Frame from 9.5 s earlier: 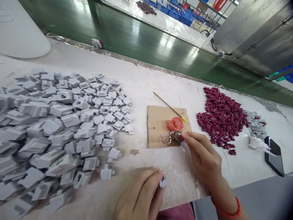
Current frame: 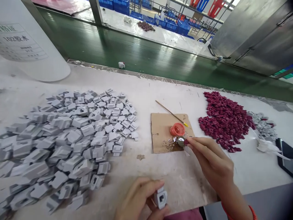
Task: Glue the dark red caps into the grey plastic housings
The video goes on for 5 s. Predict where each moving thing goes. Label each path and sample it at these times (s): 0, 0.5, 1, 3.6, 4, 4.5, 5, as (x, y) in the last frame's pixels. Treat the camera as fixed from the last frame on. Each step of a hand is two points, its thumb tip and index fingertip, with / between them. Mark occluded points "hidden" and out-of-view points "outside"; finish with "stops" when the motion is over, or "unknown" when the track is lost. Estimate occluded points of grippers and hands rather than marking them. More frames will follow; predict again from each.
grey plastic housing: hidden hidden (158, 190) (180, 55) stops
dark red cap: (186, 142) (182, 142) (187, 149) (174, 60) stops
grey plastic housing: hidden hidden hidden hidden hidden (184, 205) (175, 197)
dark red cap: hidden hidden hidden hidden (225, 189) (218, 183) (186, 141)
right hand: (193, 146)/(187, 140) (191, 146)/(182, 139) (194, 155)/(190, 149) unknown

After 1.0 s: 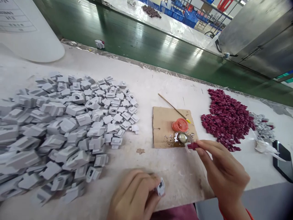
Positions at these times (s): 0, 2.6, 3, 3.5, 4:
grey plastic housing: (160, 187) (198, 35) stops
dark red cap: (193, 146) (189, 43) stops
grey plastic housing: hidden hidden hidden (196, 209) (179, 196)
dark red cap: hidden hidden (228, 188) (223, 183) (190, 138)
left hand: (155, 186)/(159, 184) (115, 149)/(123, 141) (152, 200)/(155, 184) unknown

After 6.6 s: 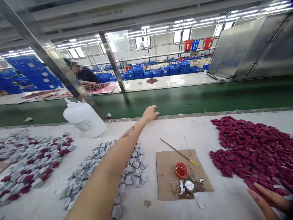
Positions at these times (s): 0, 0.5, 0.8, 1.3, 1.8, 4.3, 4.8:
grey plastic housing: (155, 111) (146, 123) (146, 123) (146, 123) (146, 123) hidden hidden
grey plastic housing: hidden hidden outside outside outside (145, 115) (145, 115)
dark red cap: hidden hidden outside (193, 187) (193, 186) (147, 114) (147, 114)
left hand: (162, 112)/(161, 108) (144, 184)/(146, 180) outside outside outside (137, 189)/(141, 179) unknown

